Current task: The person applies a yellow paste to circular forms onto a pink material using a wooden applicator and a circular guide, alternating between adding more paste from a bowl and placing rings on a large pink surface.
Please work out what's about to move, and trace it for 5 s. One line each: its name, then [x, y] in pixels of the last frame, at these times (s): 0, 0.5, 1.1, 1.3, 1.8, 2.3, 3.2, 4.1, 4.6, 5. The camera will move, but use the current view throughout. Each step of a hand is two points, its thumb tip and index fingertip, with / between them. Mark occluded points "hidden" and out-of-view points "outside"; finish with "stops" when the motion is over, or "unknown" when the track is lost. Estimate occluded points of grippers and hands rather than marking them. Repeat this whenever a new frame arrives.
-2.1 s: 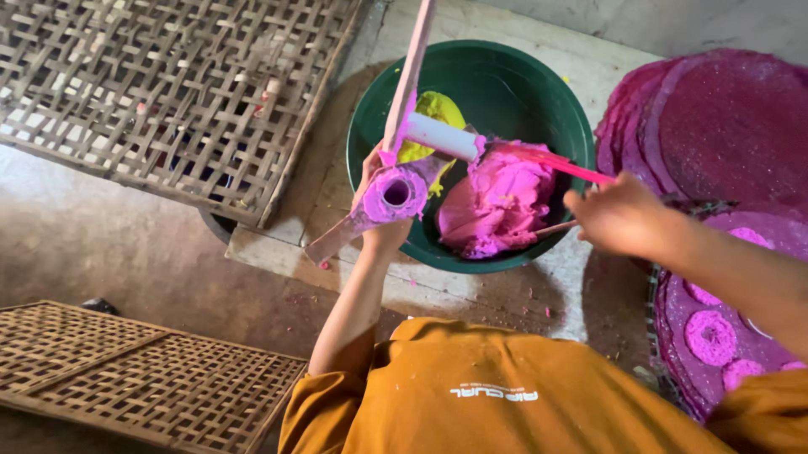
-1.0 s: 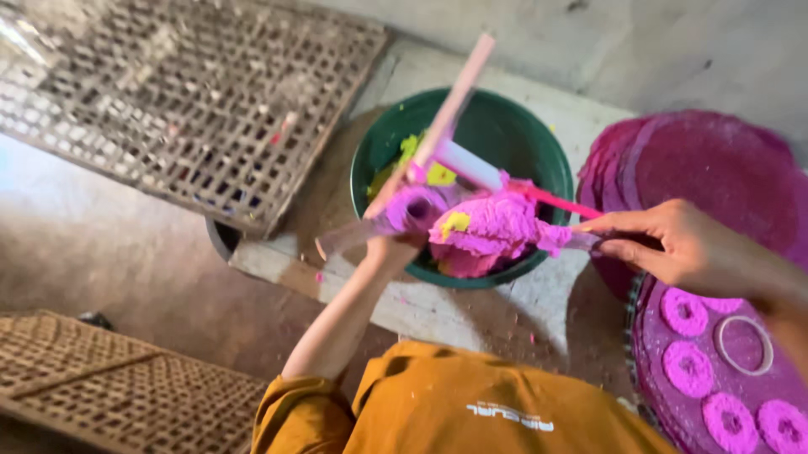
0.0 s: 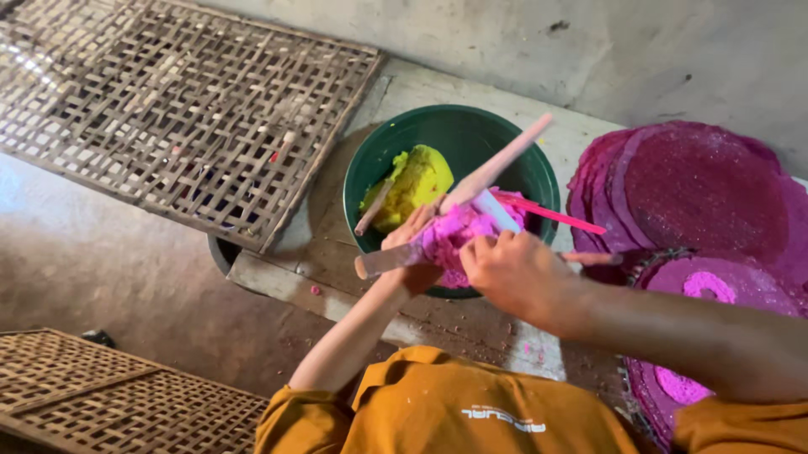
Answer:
wooden dough press with pink paste: [444, 224] [432, 179] [437, 171] [408, 149] [627, 271] [633, 374] outside outside outside outside
wooden spatula with pink paste: [574, 257] [484, 226] [492, 244] [509, 271] [546, 261] [586, 251] stops
thin pale guide ring: [746, 357] [746, 357] [746, 357] [746, 357] [746, 357] [746, 357] [774, 356] [774, 344] stops
left hand: [451, 244]/[443, 196] [449, 199]/[434, 160] [457, 200]/[442, 155] [429, 168]/[396, 119] [544, 327]/[579, 321] [641, 403]/[649, 385] [741, 366]/[754, 358] [758, 245]/[775, 239] [757, 246]/[775, 249] [750, 238]/[771, 248]
right hand: [484, 258]/[484, 249] [499, 254]/[485, 215] [503, 261]/[496, 234] [521, 284]/[502, 262] [712, 252]/[688, 181] [678, 411]/[710, 379] outside outside outside outside

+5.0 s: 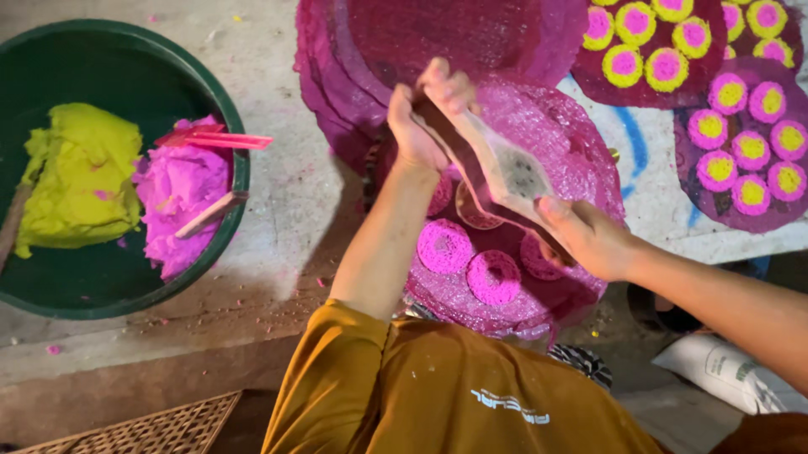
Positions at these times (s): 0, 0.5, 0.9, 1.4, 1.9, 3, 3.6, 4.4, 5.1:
wooden dough press with pink paste: [505, 170] [645, 195] [677, 250] [731, 300] [704, 299] [571, 198] [488, 129] [489, 131] [578, 107]
thin pale guide ring: [478, 206] [478, 194] [485, 193] [530, 181] [530, 181] [464, 169] stops
round tray with pink mesh mats and dough rings: [499, 212] [499, 212] [499, 212] [484, 205] [456, 193] [489, 201] stops
left hand: [409, 83]/[436, 86] [481, 220]/[466, 143] [482, 232]/[473, 151] [535, 106]/[519, 72] [360, 116]/[365, 106] [484, 136]/[486, 93] [361, 38]/[396, 57] [394, 45]/[413, 67] [474, 206]/[465, 120]
right hand: [552, 200]/[555, 254] [714, 248]/[629, 234] [710, 322]/[633, 276] [741, 377]/[677, 299] [708, 371]/[640, 310] [612, 256]/[552, 250] [523, 147]/[542, 204] [528, 148]/[538, 188] [626, 197]/[570, 195]

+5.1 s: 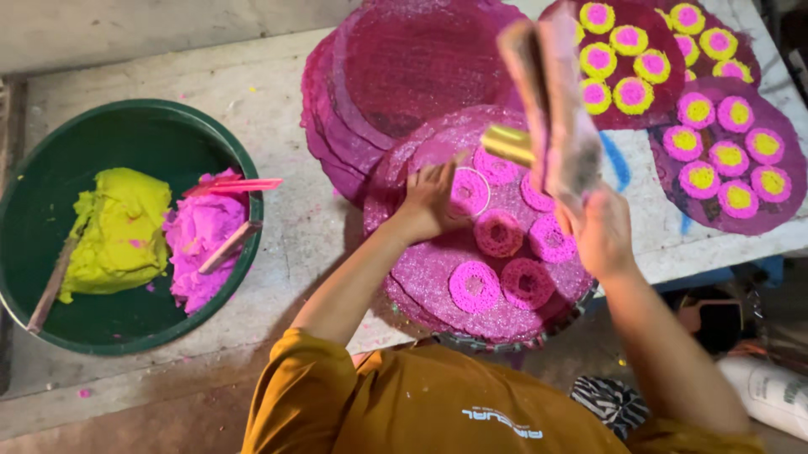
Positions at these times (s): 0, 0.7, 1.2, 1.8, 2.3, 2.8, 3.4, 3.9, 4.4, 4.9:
wooden dough press with pink paste: [555, 126] [510, 276] outside [126, 354] outside [56, 299] [51, 287] [29, 282] outside outside
wooden spatula with pink paste: [229, 247] [229, 247] [229, 247] [229, 247] [182, 267] [106, 291] [45, 263] [59, 277] [10, 268] [117, 249]
thin pale guide ring: [465, 193] [454, 221] [446, 241] stops
left hand: [478, 225]/[463, 149] [490, 305]/[491, 259] outside/[431, 413] [107, 436]/[158, 383] outside [89, 325]/[58, 285] [91, 312]/[64, 278] [72, 317]/[15, 262] outside outside
right hand: [606, 198]/[561, 205] [555, 340]/[558, 306] outside/[509, 442] [119, 246]/[46, 264] [177, 279]/[181, 268] [36, 344]/[38, 325] [6, 324]/[8, 309] [4, 327]/outside [48, 300]/outside [127, 273]/[116, 240]

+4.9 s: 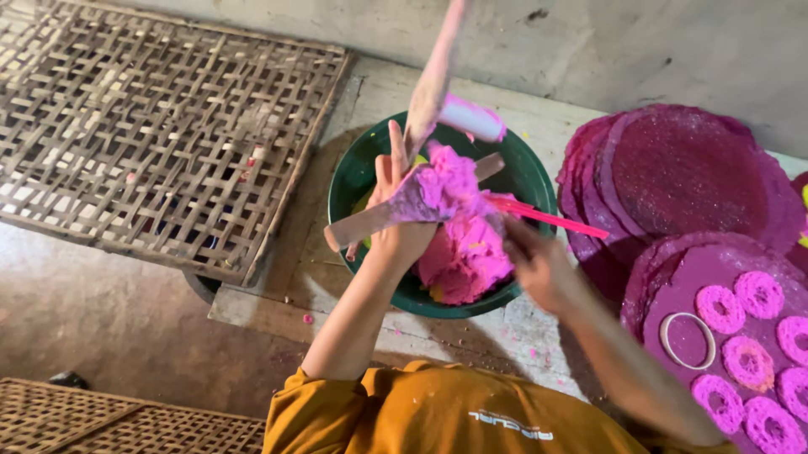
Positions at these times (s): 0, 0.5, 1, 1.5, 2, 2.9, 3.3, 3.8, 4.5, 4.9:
wooden dough press with pink paste: [420, 170] [448, 203] [427, 218] [428, 224] [405, 171] [540, 229] [737, 384] outside outside [753, 339]
wooden spatula with pink paste: [495, 221] [492, 227] [495, 238] [616, 262] [467, 258] [546, 303] stops
left hand: [441, 188]/[432, 151] [448, 226]/[449, 190] [437, 244]/[440, 213] [440, 240]/[441, 215] [419, 191]/[391, 148] [495, 287]/[507, 267] [702, 392]/[706, 363] outside [737, 304]/[758, 287] [669, 258]/[683, 257]
right hand: [508, 244]/[504, 215] [516, 233]/[502, 231] [590, 260]/[546, 235] [511, 268]/[507, 254] [482, 271]/[471, 241] [604, 255]/[606, 196] outside outside outside/[802, 413] outside/[774, 397]

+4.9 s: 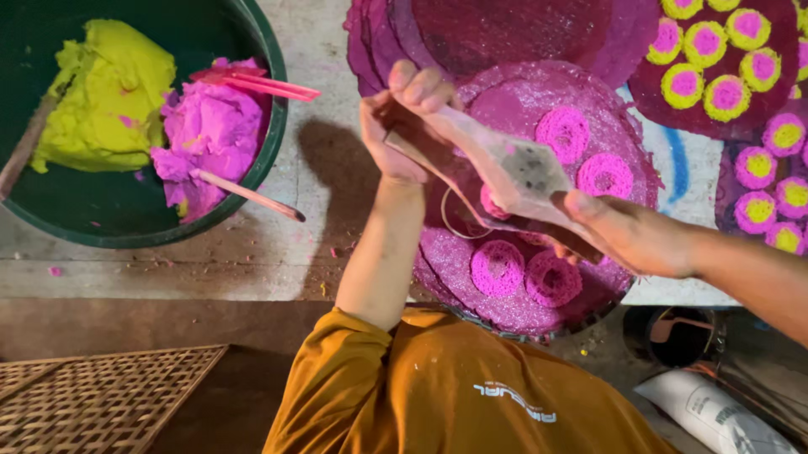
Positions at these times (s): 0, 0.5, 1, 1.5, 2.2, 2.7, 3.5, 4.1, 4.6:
wooden dough press with pink paste: [509, 174] [525, 166] [507, 190] [702, 210] [586, 60] [436, 2] stops
wooden dough press with yellow paste: hidden hidden hidden hidden hidden hidden [647, 184] [803, 182] [385, 384]
thin pale guide ring: [467, 212] [467, 212] [467, 212] [483, 210] [379, 220] [333, 241] [347, 240] stops
round tray with pink mesh mats and dough rings: [533, 199] [533, 199] [533, 199] [533, 199] [533, 199] [533, 199] [572, 211] hidden hidden
left hand: [379, 96]/[395, 89] [405, 90]/[424, 88] [406, 94]/[416, 107] [485, 247]/[485, 164] [390, 251]/[352, 178] [348, 265]/[312, 207] [441, 211]/[429, 167] [553, 254]/[573, 195] [373, 330]/[402, 305]
right hand: [578, 195]/[558, 229] [576, 194]/[580, 241] [559, 216]/[570, 269] [772, 286]/[655, 251] [575, 121]/[563, 130] [458, 61]/[481, 26] [626, 199]/[625, 184] [783, 265]/[779, 250] [464, 435]/[430, 330]

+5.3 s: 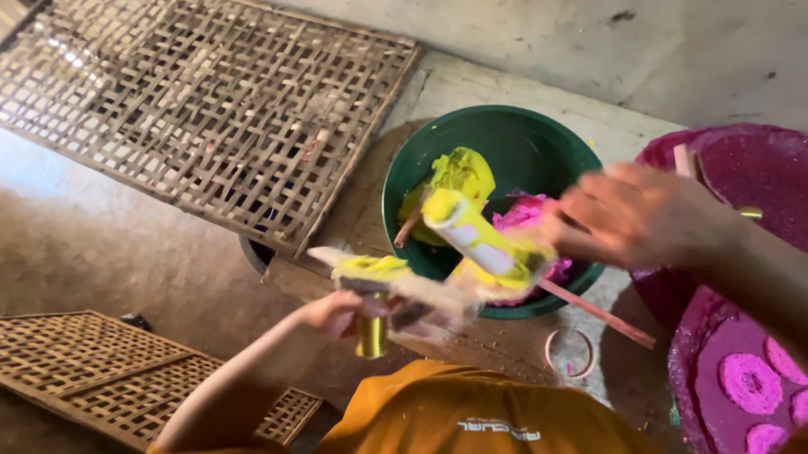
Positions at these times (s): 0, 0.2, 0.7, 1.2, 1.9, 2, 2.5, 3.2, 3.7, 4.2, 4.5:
wooden dough press with yellow paste: [436, 265] [383, 218] [375, 199] [382, 187] [428, 234] [430, 230] [421, 231] [411, 220] [382, 216] [362, 202] [355, 185]
wooden spatula with yellow paste: [412, 221] [435, 215] [490, 201] [451, 255] [502, 258] [482, 235] [473, 257] [463, 243] [438, 252] [427, 235] [416, 225]
left hand: [379, 308]/[406, 294] [386, 276]/[395, 258] [392, 230]/[374, 203] [405, 211]/[380, 187] [429, 265]/[427, 207] [438, 256]/[438, 213] [421, 271]/[425, 226] [420, 257]/[412, 197] [401, 249]/[388, 205] [379, 220]/[359, 182] [378, 201]/[350, 172]
right hand: [563, 210]/[539, 218] [461, 161]/[466, 124] [500, 212]/[504, 199] [469, 287]/[448, 246] [538, 262]/[514, 253] [519, 256]/[505, 240] [554, 276]/[519, 250] [537, 274]/[523, 245] [526, 268]/[510, 244] [494, 261]/[469, 228] [452, 273]/[432, 223]

